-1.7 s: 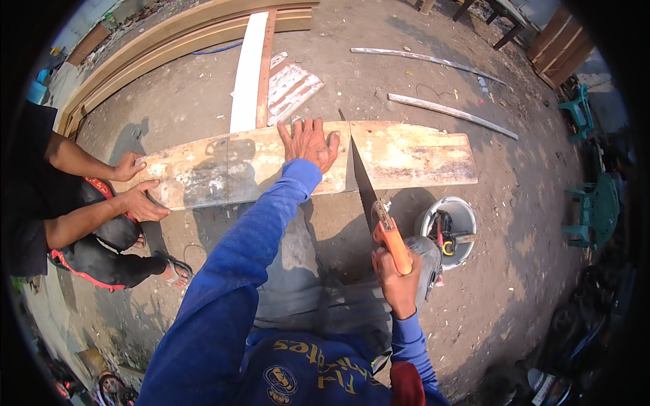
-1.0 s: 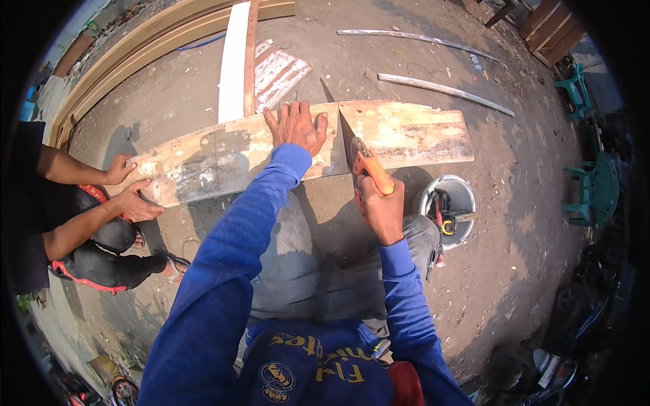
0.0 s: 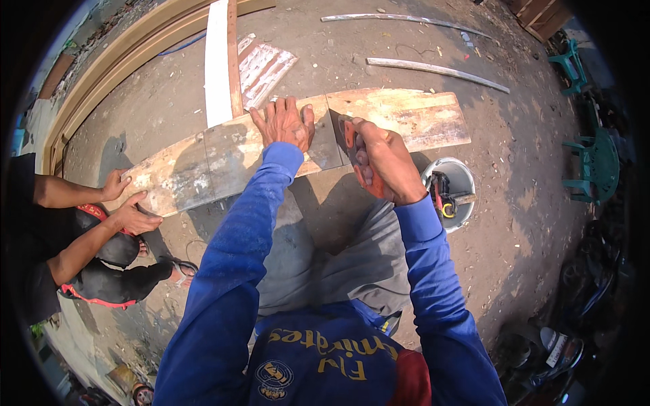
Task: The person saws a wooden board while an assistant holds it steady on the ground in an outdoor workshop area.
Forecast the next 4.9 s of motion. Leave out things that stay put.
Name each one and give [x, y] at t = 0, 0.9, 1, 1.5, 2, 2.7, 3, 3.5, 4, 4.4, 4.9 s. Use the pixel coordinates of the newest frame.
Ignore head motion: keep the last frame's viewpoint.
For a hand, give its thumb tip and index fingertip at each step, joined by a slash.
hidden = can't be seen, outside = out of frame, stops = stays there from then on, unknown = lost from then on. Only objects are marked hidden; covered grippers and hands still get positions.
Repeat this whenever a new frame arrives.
hand saw with orange handle: [348, 140] [389, 260] [393, 258] [378, 230] [373, 223] [378, 244] [370, 222] [371, 228] [370, 235] [347, 180] [493, 273]
long weathered wooden board: [279, 142] [284, 137] [285, 141] [276, 146] [278, 143] [282, 143] [280, 144] [280, 144] [276, 146] [237, 151] [228, 151]
left hand: [308, 109]/[293, 103] [339, 98]/[303, 104] [340, 99]/[304, 107] [339, 100]/[304, 111] [339, 99]/[303, 110] [342, 96]/[307, 109] [338, 97]/[303, 110] [337, 97]/[304, 111] [330, 87]/[295, 90] [320, 82]/[289, 86] [317, 79]/[288, 82]
right hand: [357, 125]/[356, 150] [407, 310]/[396, 308] [416, 304]/[401, 301] [402, 271]/[386, 267] [393, 264]/[381, 259] [395, 277]/[381, 269] [385, 260]/[374, 266] [385, 269]/[374, 272] [384, 276]/[373, 278] [364, 221]/[355, 225] [480, 299]/[468, 295]

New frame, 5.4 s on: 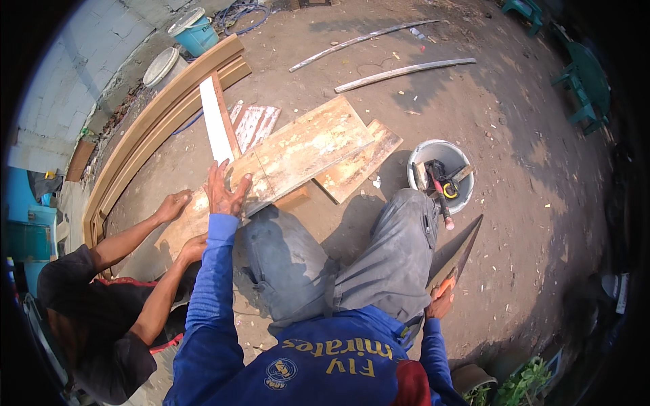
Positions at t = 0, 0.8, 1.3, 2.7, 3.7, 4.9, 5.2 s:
hand saw with orange handle: [455, 266] [415, 192] [367, 198] [332, 189] [334, 190] [311, 142] [345, 215]
left hand: [249, 177]/[227, 161] [272, 164]/[260, 154] [283, 134]/[271, 129] [289, 128]/[281, 142] [284, 128]/[284, 144] [284, 127]/[288, 145] [277, 130]/[282, 146]
right hand: [438, 286]/[450, 282] [423, 255]/[424, 238] [382, 255]/[383, 250] [346, 228]/[354, 231] [351, 228]/[352, 223] [324, 168]/[329, 174] [359, 249]/[357, 240]

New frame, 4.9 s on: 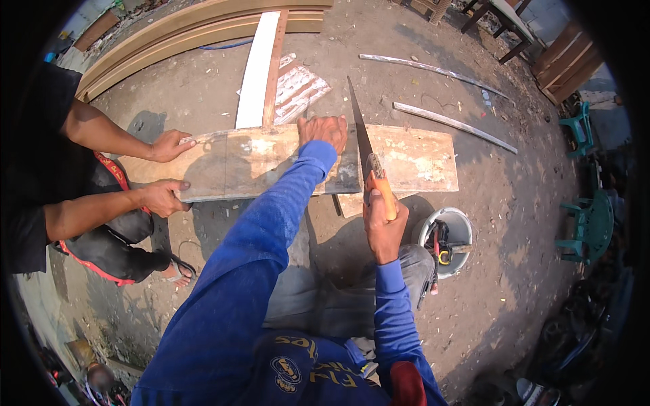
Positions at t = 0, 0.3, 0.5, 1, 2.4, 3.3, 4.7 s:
hand saw with orange handle: [369, 160] [371, 255] [370, 149] [369, 143] [367, 177] [378, 243] [373, 250]
right hand: [370, 195]/[367, 201] [374, 297]/[369, 282] [373, 185]/[370, 198] [373, 180]/[371, 197] [379, 211]/[372, 222] [384, 272]/[379, 267] [380, 291]/[375, 278]

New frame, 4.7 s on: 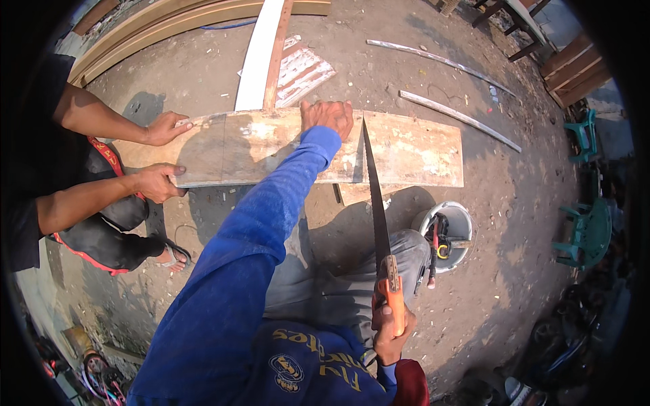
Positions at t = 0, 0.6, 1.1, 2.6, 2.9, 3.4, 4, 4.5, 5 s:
hand saw with orange handle: [383, 246] [387, 217] [383, 203] [381, 171] [379, 236] [378, 194] [373, 171] [377, 201] [391, 252]
right hand: [387, 289]/[382, 274] [391, 262]/[384, 258] [387, 249]/[382, 248] [380, 240]/[373, 235] [382, 287]/[376, 270] [374, 240]/[372, 246] [368, 210]/[367, 219] [373, 247]/[368, 250] [387, 308]/[379, 299]

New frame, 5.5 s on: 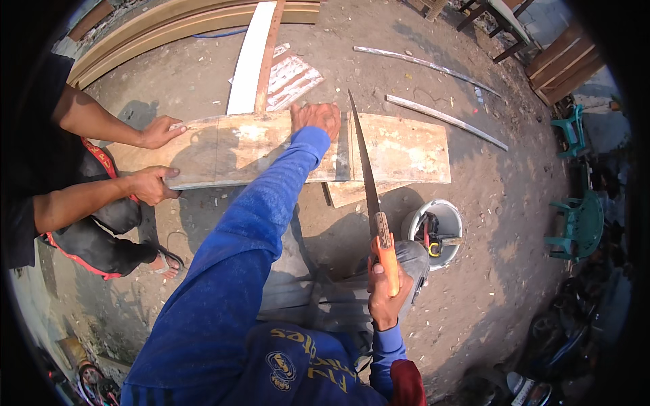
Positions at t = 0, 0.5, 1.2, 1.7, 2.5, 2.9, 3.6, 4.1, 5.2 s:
hand saw with orange handle: [376, 211] [362, 134] [364, 174] [363, 161] [373, 173] [374, 255] [366, 183] [360, 180] [352, 255]
long weathered wooden board: [281, 148] [281, 148] [277, 150] [278, 150] [285, 149] [281, 149] [285, 148] [288, 147] [295, 138]
left hand: [334, 106]/[326, 123] [336, 104]/[328, 121] [329, 104]/[320, 121] [333, 109]/[322, 124] [339, 107]/[330, 124] [334, 106]/[324, 124] [337, 106]/[326, 123] [333, 106]/[319, 122] [323, 100]/[307, 109]
right hand: [375, 263]/[374, 259] [375, 148]/[369, 169] [375, 213]/[366, 223] [374, 189]/[367, 207] [385, 214]/[374, 219] [378, 310]/[372, 298] [367, 226]/[363, 237] [357, 222]/[358, 235] [350, 306]/[351, 289]

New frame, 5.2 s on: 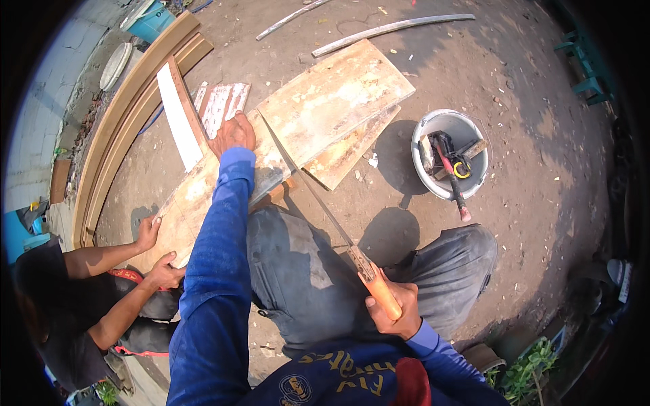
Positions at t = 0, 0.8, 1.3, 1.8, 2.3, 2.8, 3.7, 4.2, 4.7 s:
hand saw with orange handle: [345, 242] [304, 175] [318, 200] [330, 222] [346, 250] [357, 246] [364, 258] [369, 255] [372, 254]
left hand: [242, 111]/[243, 125] [247, 115]/[244, 127] [242, 107]/[239, 120] [243, 110]/[242, 123] [240, 111]/[245, 129] [246, 110]/[254, 130] [247, 108]/[255, 128] [245, 107]/[253, 124] [253, 108]/[257, 129]
right hand: [368, 298]/[362, 279] [322, 233]/[327, 230] [338, 257]/[336, 250] [354, 281]/[354, 276] [366, 304]/[360, 277] [379, 309]/[375, 280] [375, 316]/[378, 286] [380, 309]/[383, 285] [382, 310]/[387, 286]

